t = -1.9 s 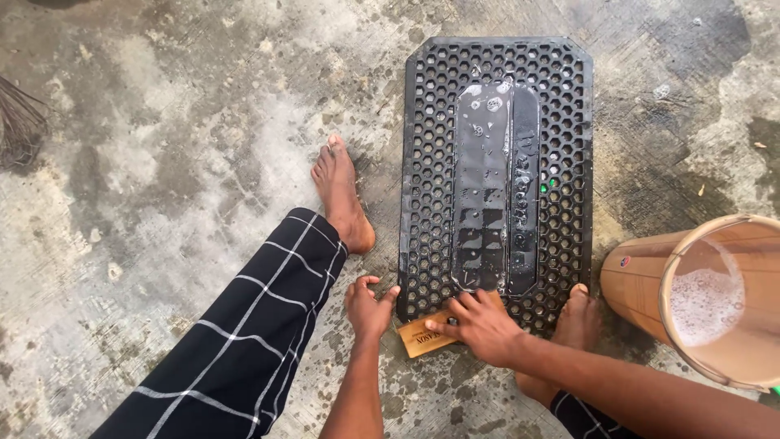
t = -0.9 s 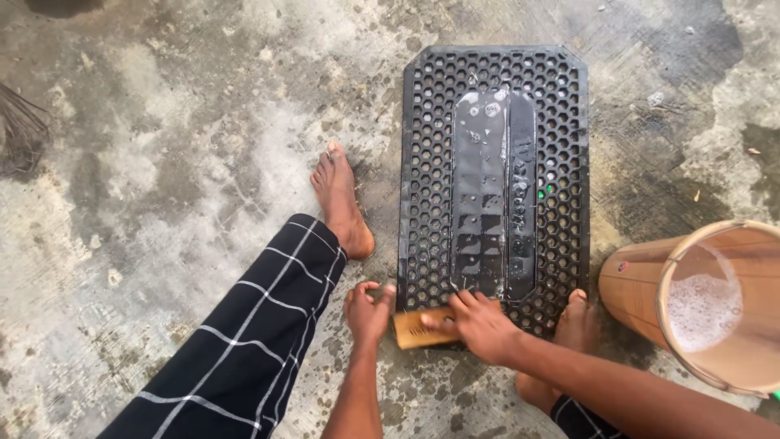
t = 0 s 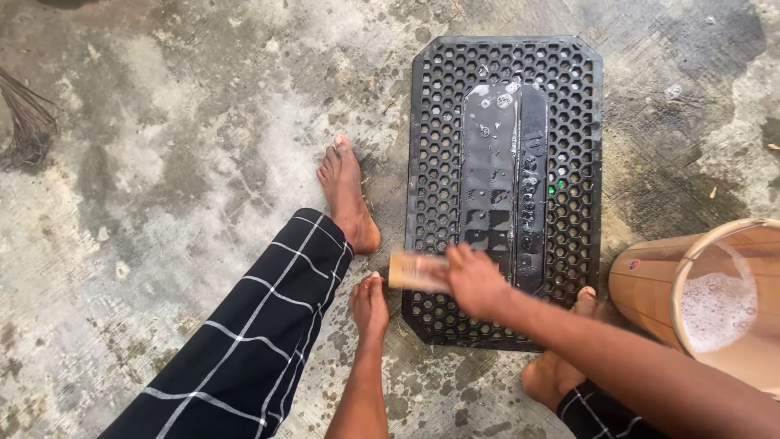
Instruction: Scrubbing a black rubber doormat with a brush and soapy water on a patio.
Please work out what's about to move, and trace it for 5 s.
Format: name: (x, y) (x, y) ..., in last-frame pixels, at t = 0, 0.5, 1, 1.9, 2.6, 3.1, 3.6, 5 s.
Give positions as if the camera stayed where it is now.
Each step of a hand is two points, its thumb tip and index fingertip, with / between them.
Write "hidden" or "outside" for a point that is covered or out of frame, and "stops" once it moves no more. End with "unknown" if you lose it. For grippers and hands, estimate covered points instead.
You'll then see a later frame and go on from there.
wooden scrub brush: (439, 274) (436, 215) (432, 239) (445, 183) (449, 227) (426, 249) (445, 259) (431, 203)
left hand: (376, 277)/(379, 280) (395, 296)/(381, 286) (372, 287)/(381, 283) (392, 289)/(383, 286) (402, 303)/(382, 286) (370, 281)/(380, 284) (386, 278)/(382, 287) (372, 282)/(378, 281)
right hand: (454, 286)/(426, 267) (454, 222)/(421, 208) (452, 254)/(426, 229) (462, 198)/(440, 171) (464, 236)/(429, 218) (439, 267)/(420, 234) (468, 267)/(428, 257) (432, 228)/(435, 185)

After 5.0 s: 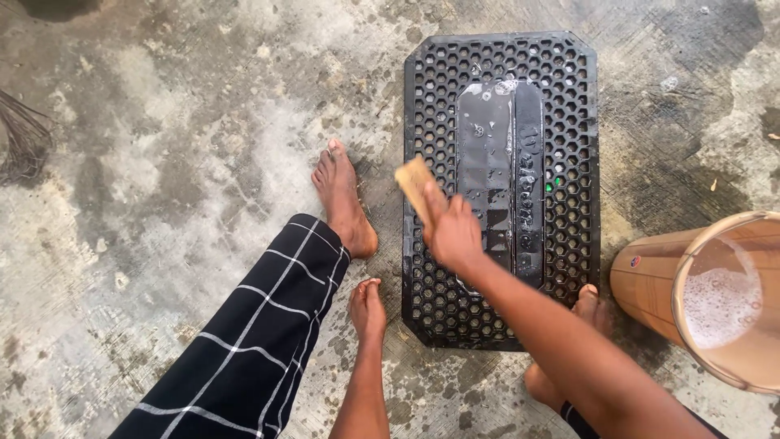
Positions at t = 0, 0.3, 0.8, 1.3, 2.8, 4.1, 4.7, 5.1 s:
wooden scrub brush: (428, 202) (435, 336) (442, 184) (437, 333) (457, 253) (461, 354) (456, 217) (454, 349)
left hand: (371, 283)/(377, 282) (380, 279)/(379, 291) (380, 287)/(377, 297) (375, 286)/(342, 273) (390, 220)/(413, 198) (403, 253)/(417, 202) (403, 210)/(403, 203) (399, 223)/(414, 204)
right hand: (429, 227)/(431, 184) (456, 340)/(418, 326) (448, 212)/(441, 181) (455, 338)/(416, 326) (443, 279)/(466, 234) (479, 360)/(439, 357) (443, 246)/(459, 206) (471, 352)/(433, 351)

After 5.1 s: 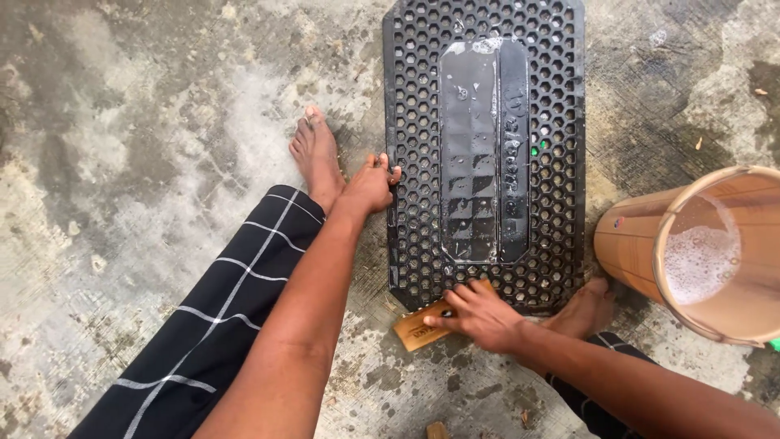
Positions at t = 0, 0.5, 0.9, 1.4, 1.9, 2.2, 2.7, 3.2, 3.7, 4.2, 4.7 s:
wooden scrub brush: (444, 316) (437, 180) (428, 307) (448, 181) (432, 317) (436, 211) (422, 288) (427, 179) (418, 289) (433, 168) (427, 292)
left hand: (385, 193)/(400, 174) (392, 170)/(383, 172) (385, 188)/(395, 164) (384, 179)/(391, 167) (391, 163)/(382, 165) (388, 158)/(385, 153) (394, 173)/(388, 158) (379, 148)/(375, 164) (386, 179)/(389, 157) (386, 161)/(385, 155) (389, 154)/(383, 146)
right hand: (460, 319)/(423, 319) (431, 213)/(440, 170) (444, 311)/(410, 295) (440, 216)/(451, 168) (450, 321)/(408, 320) (453, 222)/(427, 203) (437, 290)/(400, 280) (447, 191)/(426, 172) (448, 292)/(399, 284) (448, 185)/(431, 169) (444, 297)/(408, 289)

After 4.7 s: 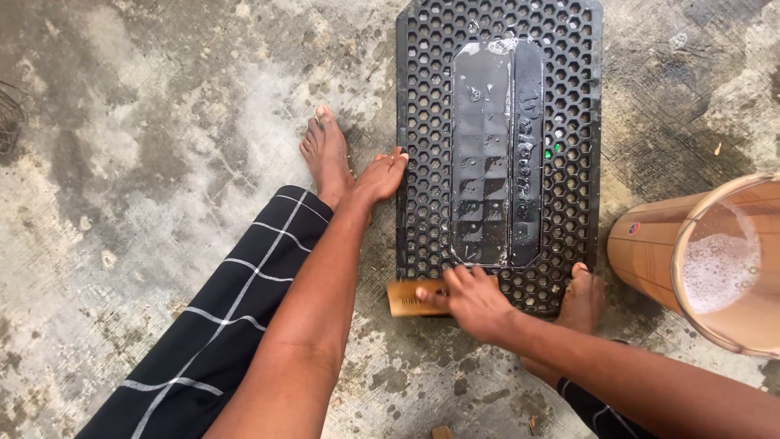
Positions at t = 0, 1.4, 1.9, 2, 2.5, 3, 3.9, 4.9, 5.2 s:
wooden scrub brush: (439, 296) (480, 156) (474, 253) (477, 239) (488, 103) (477, 222) (474, 249) (450, 287) (444, 252)
left hand: (402, 157)/(396, 148) (403, 191)/(403, 155) (410, 200)/(405, 154) (413, 215)/(402, 154) (411, 217)/(403, 152) (413, 219)/(404, 153) (414, 221)/(400, 167) (405, 200)/(411, 167) (414, 184)/(410, 161)
right hand: (456, 302)/(420, 293) (475, 182)/(476, 144) (462, 280)/(479, 232) (466, 269)/(485, 224) (461, 131)/(501, 80) (466, 253)/(484, 205) (459, 280)/(481, 231) (474, 296)/(432, 281) (466, 260)/(424, 251)

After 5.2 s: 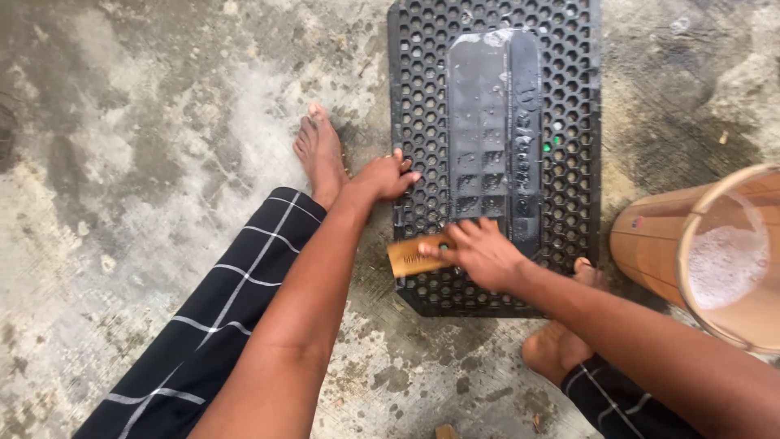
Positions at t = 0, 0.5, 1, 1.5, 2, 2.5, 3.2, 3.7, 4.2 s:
wooden scrub brush: (441, 250) (433, 283) (507, 200) (442, 305) (436, 167) (443, 285) (433, 260) (434, 214) (430, 254)
left hand: (411, 180)/(406, 156) (422, 193)/(409, 157) (421, 183)/(409, 159) (419, 156)/(410, 154) (405, 129)/(386, 124) (400, 166)/(395, 145) (416, 171)/(407, 143) (402, 139)/(386, 138) (406, 146)/(397, 137)
right hand: (464, 257)/(421, 249) (454, 295)/(410, 277) (515, 227)/(507, 192) (466, 307)/(425, 298) (446, 190)/(419, 165) (464, 291)/(424, 283) (453, 266)/(416, 255) (458, 218)/(416, 207) (452, 272)/(419, 249)

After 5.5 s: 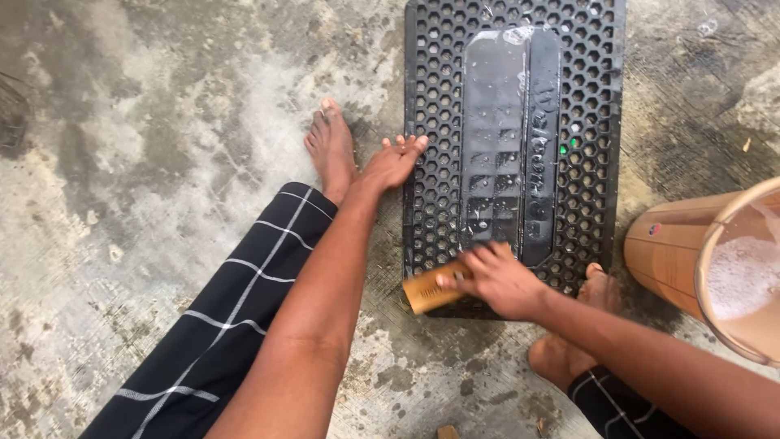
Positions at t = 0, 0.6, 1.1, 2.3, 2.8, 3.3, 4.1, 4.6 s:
wooden scrub brush: (456, 278) (448, 212) (458, 202) (471, 142) (453, 302) (461, 162) (465, 150) (460, 308)
left hand: (424, 144)/(412, 139) (421, 138)/(410, 135) (420, 137)/(411, 135) (412, 127)/(397, 136) (420, 134)/(407, 137) (415, 130)/(401, 142) (412, 133)/(400, 141) (419, 135)/(406, 138)
right hand: (482, 283)/(439, 279) (455, 241)/(450, 201) (488, 214)/(450, 197) (471, 181)/(465, 136) (479, 303)/(438, 302) (484, 189)/(460, 161) (480, 182)/(457, 149) (478, 309)/(441, 300)

